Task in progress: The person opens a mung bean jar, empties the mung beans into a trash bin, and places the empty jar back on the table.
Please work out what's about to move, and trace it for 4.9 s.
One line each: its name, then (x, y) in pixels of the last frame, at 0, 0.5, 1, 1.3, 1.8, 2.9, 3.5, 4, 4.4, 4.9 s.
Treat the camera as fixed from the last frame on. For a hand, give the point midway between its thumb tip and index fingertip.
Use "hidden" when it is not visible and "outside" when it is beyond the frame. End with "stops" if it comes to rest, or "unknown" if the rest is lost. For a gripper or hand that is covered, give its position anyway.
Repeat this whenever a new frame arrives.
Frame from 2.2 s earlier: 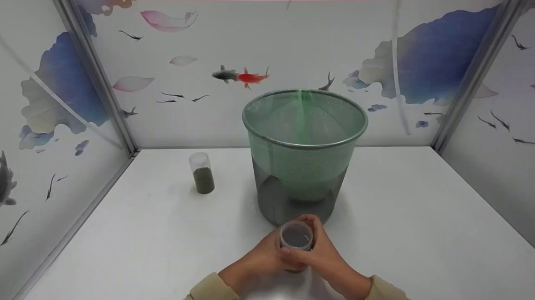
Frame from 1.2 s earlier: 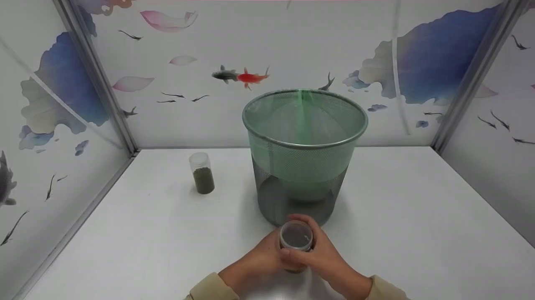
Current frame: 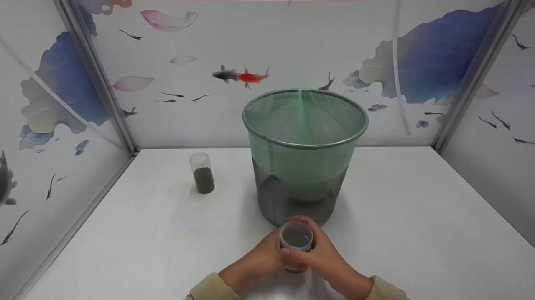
clear plastic jar lid: (296, 235) (296, 235) (296, 235) (296, 235) (296, 235) (296, 235) (296, 235) (296, 235) (296, 234) (306, 222)
right hand: (289, 230) (291, 231) (292, 231) (290, 231) (289, 230) (290, 231) (292, 230) (292, 230) (291, 228) (300, 217)

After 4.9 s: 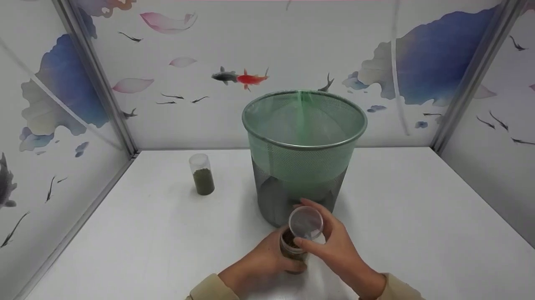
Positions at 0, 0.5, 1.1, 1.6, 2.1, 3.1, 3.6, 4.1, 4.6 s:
clear plastic jar lid: (306, 223) (331, 207) (344, 223) (351, 219) stops
right hand: (300, 218) (319, 206) (338, 230) (349, 222) (352, 219) (367, 184) (374, 141) (334, 143) (335, 148)

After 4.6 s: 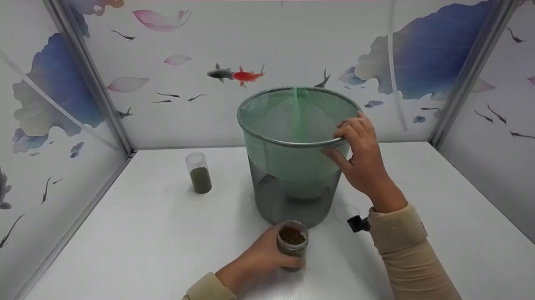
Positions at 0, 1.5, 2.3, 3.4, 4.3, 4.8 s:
clear wide-mouth mung bean jar: (292, 246) (212, 122) (240, 89) (244, 91) stops
left hand: (305, 241) (226, 108) (254, 90) (258, 93) stops

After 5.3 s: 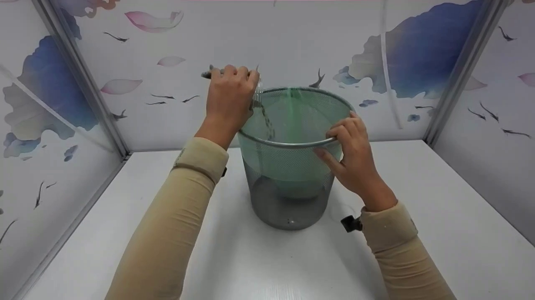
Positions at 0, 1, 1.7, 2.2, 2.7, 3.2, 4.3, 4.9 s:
left hand: (253, 92) (254, 90) (254, 92) (256, 90) (257, 88) (258, 88) (261, 86) (263, 85)

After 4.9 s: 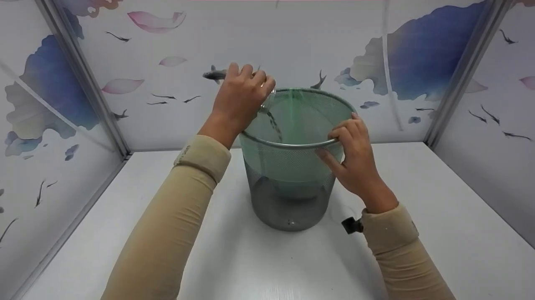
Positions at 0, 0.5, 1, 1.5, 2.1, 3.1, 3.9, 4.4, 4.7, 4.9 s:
clear wide-mouth mung bean jar: (253, 91) (254, 90) (254, 90) (255, 89) (257, 89) (264, 89) (258, 94) (234, 90) (215, 88) (199, 104)
left hand: (265, 86) (266, 87) (266, 87) (265, 88) (271, 91) (274, 99) (268, 97) (247, 90) (226, 89) (213, 100)

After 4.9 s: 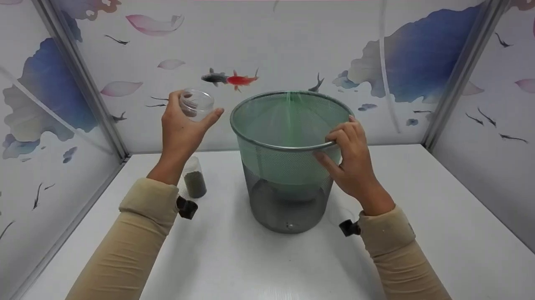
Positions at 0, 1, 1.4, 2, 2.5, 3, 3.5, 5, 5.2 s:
clear wide-mouth mung bean jar: (196, 107) (216, 173) (224, 187) (230, 198) stops
left hand: (211, 104) (226, 164) (234, 180) (240, 192) (240, 193) (214, 167) (184, 167) (194, 170) (192, 169)

